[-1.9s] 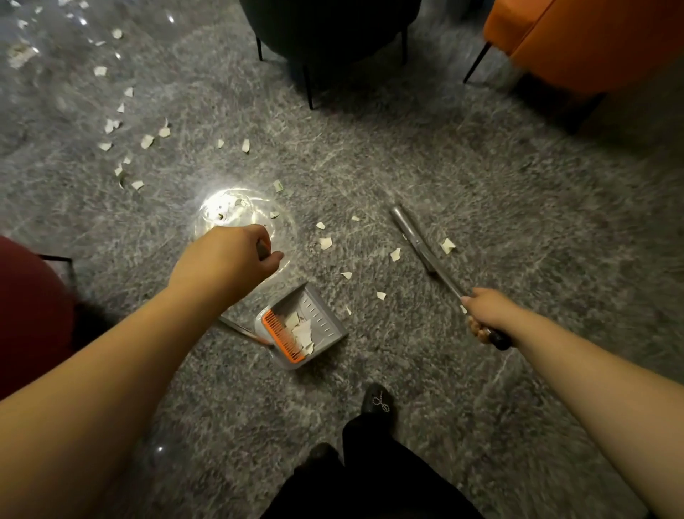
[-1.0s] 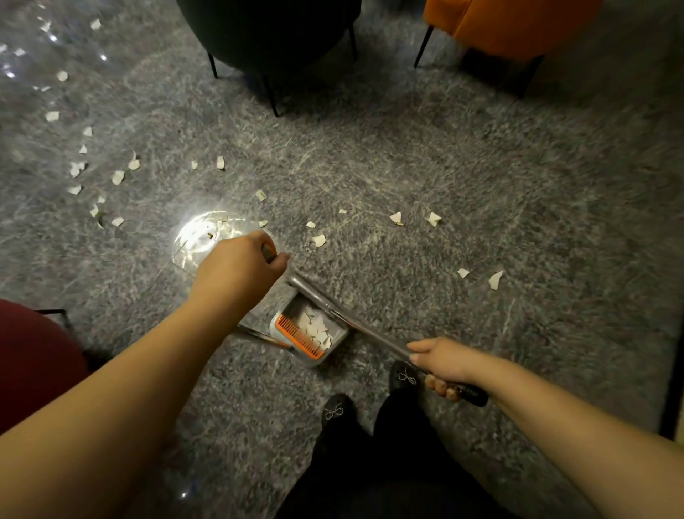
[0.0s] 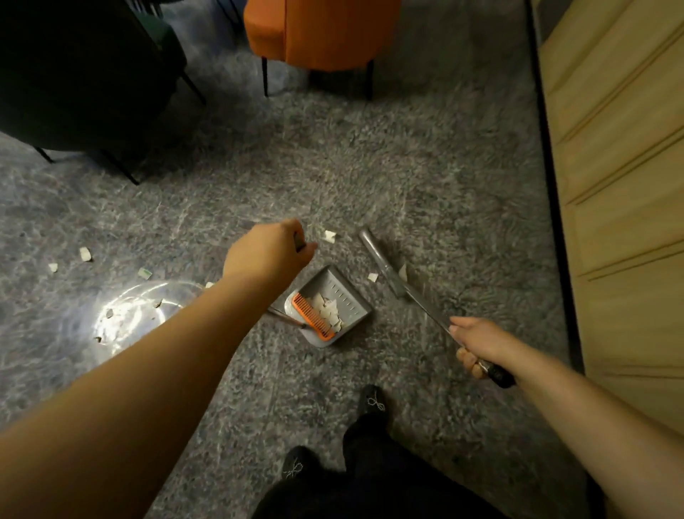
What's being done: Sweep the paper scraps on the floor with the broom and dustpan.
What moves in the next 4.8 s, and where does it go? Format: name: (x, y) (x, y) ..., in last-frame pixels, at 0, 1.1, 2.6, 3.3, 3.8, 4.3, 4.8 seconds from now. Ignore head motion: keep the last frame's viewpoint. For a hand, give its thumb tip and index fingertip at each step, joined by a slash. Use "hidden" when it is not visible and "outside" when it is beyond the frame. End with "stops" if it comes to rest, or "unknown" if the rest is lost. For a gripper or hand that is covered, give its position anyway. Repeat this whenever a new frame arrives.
gray broom with black grip: (419, 297) (404, 287) (326, 186) (237, 184) (189, 185) (179, 231) (127, 287)
gray dustpan with orange comb: (328, 306) (368, 264) (237, 181) (186, 179) (76, 227) (48, 286) (29, 312)
left hand: (312, 241)/(296, 244) (359, 195)/(344, 199) (201, 132)/(187, 136) (123, 149)/(113, 156) outside outside outside
right hand: (449, 326)/(445, 317) (439, 309)/(432, 305) (347, 195)/(349, 203) (276, 173)/(273, 180) (221, 178)/(225, 179) (210, 225)/(214, 228) (159, 264)/(160, 271)

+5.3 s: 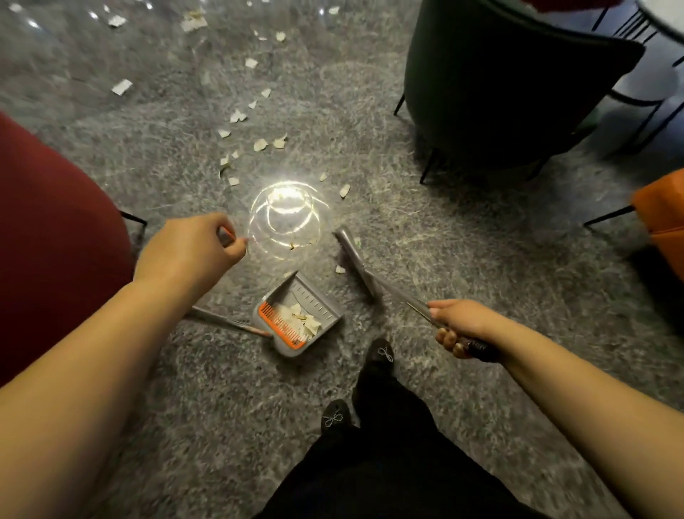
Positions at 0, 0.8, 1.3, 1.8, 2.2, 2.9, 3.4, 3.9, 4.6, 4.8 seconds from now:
gray broom with black grip: (395, 291) (361, 210) (276, 238) (252, 243) (249, 234) (205, 300) (193, 346) (202, 432) (237, 305) (272, 248)
gray dustpan with orange comb: (298, 315) (244, 226) (211, 230) (183, 246) (154, 265) (115, 412) (135, 484) outside (168, 373) (207, 286)
left hand: (248, 237)/(233, 242) (206, 156)/(194, 160) (179, 165)/(170, 170) (145, 189)/(137, 194) (98, 217)/(85, 224) (7, 408)/outside (46, 473)/(35, 499) (52, 511)/outside (85, 375)/(72, 394) (134, 278)/(119, 292)
right hand: (434, 312)/(423, 303) (394, 217)/(386, 218) (306, 244)/(302, 252) (288, 250)/(279, 247) (280, 242)/(272, 239) (235, 284)/(231, 286) (224, 327)/(244, 332) (241, 394)/(244, 400) (285, 310)/(281, 311) (320, 258)/(308, 258)

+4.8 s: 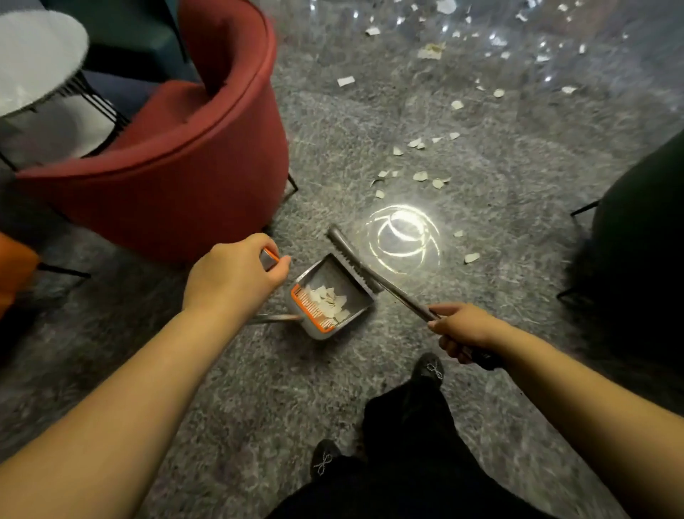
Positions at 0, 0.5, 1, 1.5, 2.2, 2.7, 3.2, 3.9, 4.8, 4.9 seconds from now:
gray broom with black grip: (393, 290) (534, 229) (577, 208) (532, 190) (517, 134) (522, 158) (483, 148) (504, 107) (455, 84) (443, 84)
gray dustpan with orange comb: (331, 296) (470, 206) (507, 163) (493, 136) (467, 109) (464, 110) (460, 114) (428, 76) (397, 53) (393, 53)
oblong white paper scrap: (471, 258) (471, 258) (471, 258) (474, 240) (484, 178) (484, 178) hidden hidden hidden hidden
left hand: (289, 259)/(273, 261) (442, 166)/(427, 164) (511, 110)/(499, 110) (508, 87)/(500, 85) (460, 67)/(452, 67) (476, 73)/(468, 73) (468, 76)/(461, 76) (407, 36)/(400, 34) (388, 5)/(379, 6) (387, 4)/(379, 6)
right hand: (429, 327)/(418, 319) (565, 263)/(553, 254) (596, 236)/(588, 231) (549, 206)/(537, 208) (537, 152)/(529, 150) (538, 171)/(527, 172) (510, 163)/(500, 163) (521, 118)/(518, 123) (476, 94)/(472, 101) (465, 93)/(459, 101)

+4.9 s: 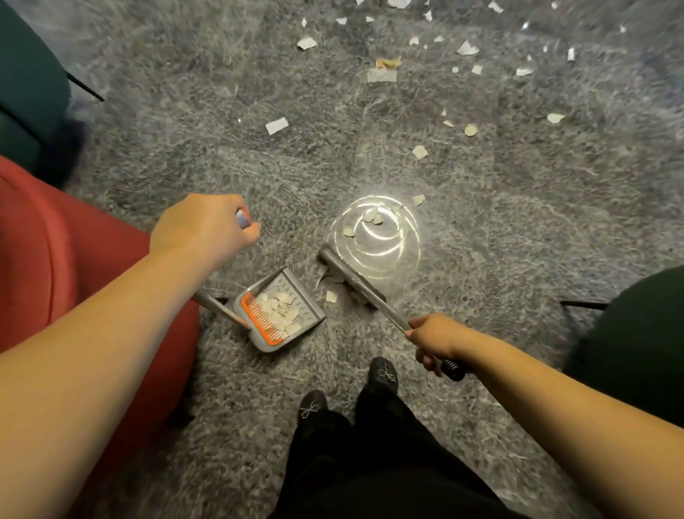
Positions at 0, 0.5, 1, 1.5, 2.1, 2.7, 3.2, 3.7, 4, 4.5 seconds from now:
gray broom with black grip: (376, 302) (303, 331) (326, 307) (394, 233) (460, 153) (412, 160) (343, 212) (368, 189) (420, 149) (497, 77)
gray dustpan with orange comb: (279, 310) (244, 327) (230, 330) (293, 243) (334, 173) (326, 163) (294, 185) (300, 175) (342, 106) (431, 17)
left hand: (257, 219)/(244, 222) (227, 248)/(215, 246) (193, 263)/(180, 261) (251, 178)/(239, 180) (319, 92)/(306, 96) (301, 95)/(289, 96) (280, 120)/(267, 125) (263, 112)/(249, 119) (307, 57)/(293, 63) outside
right hand: (410, 333)/(403, 338) (346, 357)/(339, 355) (359, 339)/(359, 327) (422, 258)/(413, 259) (483, 170)/(477, 172) (441, 185)/(431, 190) (380, 236)/(378, 240) (400, 223)/(392, 214) (440, 177)/(435, 173) (515, 93)/(507, 102)

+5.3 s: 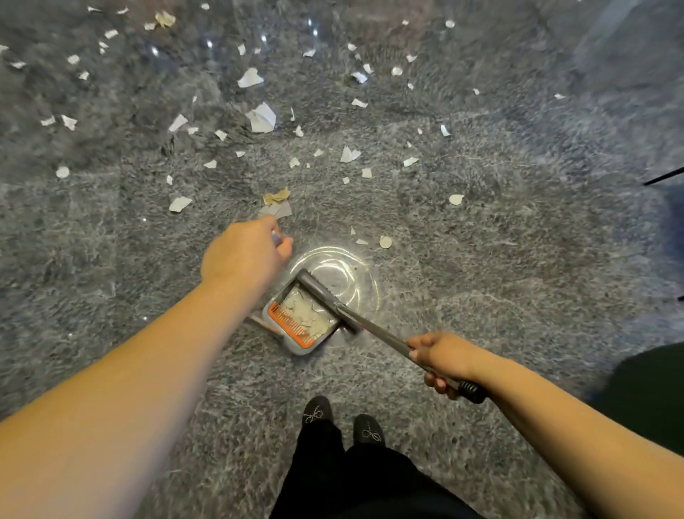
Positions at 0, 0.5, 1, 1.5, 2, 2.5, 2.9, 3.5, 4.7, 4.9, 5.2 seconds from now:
gray broom with black grip: (366, 324) (415, 260) (456, 180) (415, 181) (422, 171) (500, 140) (557, 111) (535, 105) (544, 9) outside (516, 7)
gray dustpan with orange comb: (305, 314) (317, 259) (372, 183) (377, 163) (376, 147) (444, 96) (502, 71) (529, 58) outside outside outside
round white paper scrap: (386, 242) (386, 242) (386, 242) (368, 254) hidden hidden hidden hidden hidden hidden hidden
left hand: (287, 233)/(273, 239) (287, 184)/(274, 189) (350, 110)/(338, 117) (360, 97)/(349, 103) (363, 82)/(350, 88) (433, 51)/(421, 54) (503, 30)/(490, 31) (528, 6)/(514, 9) outside outside outside
right hand: (412, 352)/(403, 339) (441, 287)/(437, 277) (483, 193)/(479, 201) (452, 200)/(444, 206) (464, 184)/(449, 185) (526, 159)/(515, 161) (585, 128)/(575, 134) (571, 114)/(556, 122) (568, 15)/(559, 24) (560, 7)/(557, 16) (545, 10)/(542, 19)

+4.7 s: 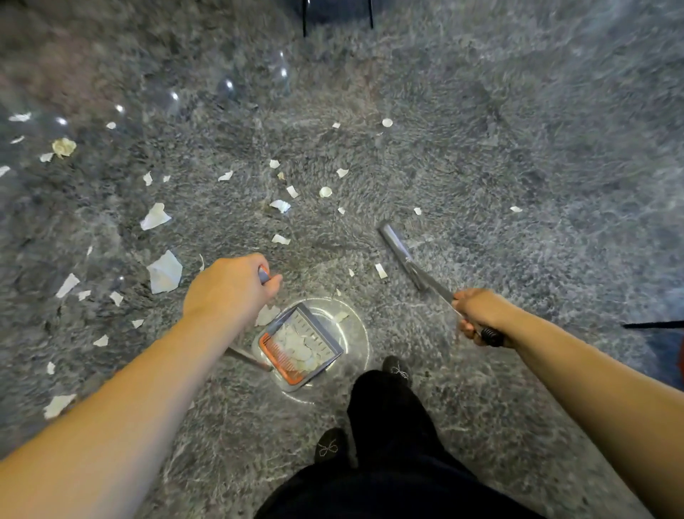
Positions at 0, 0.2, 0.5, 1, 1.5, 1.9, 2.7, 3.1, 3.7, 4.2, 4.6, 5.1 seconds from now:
gray broom with black grip: (427, 279) (420, 253) (397, 256) (348, 328) (366, 304) (435, 237) (507, 142) (480, 157) (523, 142) (619, 121) (649, 122) (609, 127)
gray dustpan with orange comb: (299, 347) (304, 320) (306, 309) (294, 329) (309, 324) (377, 236) (461, 136) (453, 131) (487, 114) (588, 82) (615, 80) (612, 78)
left hand: (277, 271)/(262, 279) (277, 248)/(261, 258) (272, 246)/(256, 256) (264, 270)/(251, 277) (258, 267)/(244, 278) (333, 190)/(320, 198) (449, 76)/(436, 83) (445, 70)/(433, 77) (478, 60)/(465, 66) (594, 37)/(577, 40) (631, 34)/(615, 35) (617, 31)/(601, 32)
right hand: (457, 304)/(450, 299) (451, 274)/(449, 282) (433, 269)/(432, 279) (388, 337)/(388, 339) (412, 320)/(401, 319) (470, 256)/(458, 253) (535, 147)/(526, 154) (519, 160)/(508, 166) (555, 154)/(545, 159) (651, 133)/(639, 139) (676, 138)/(666, 141) (644, 137)/(628, 143)

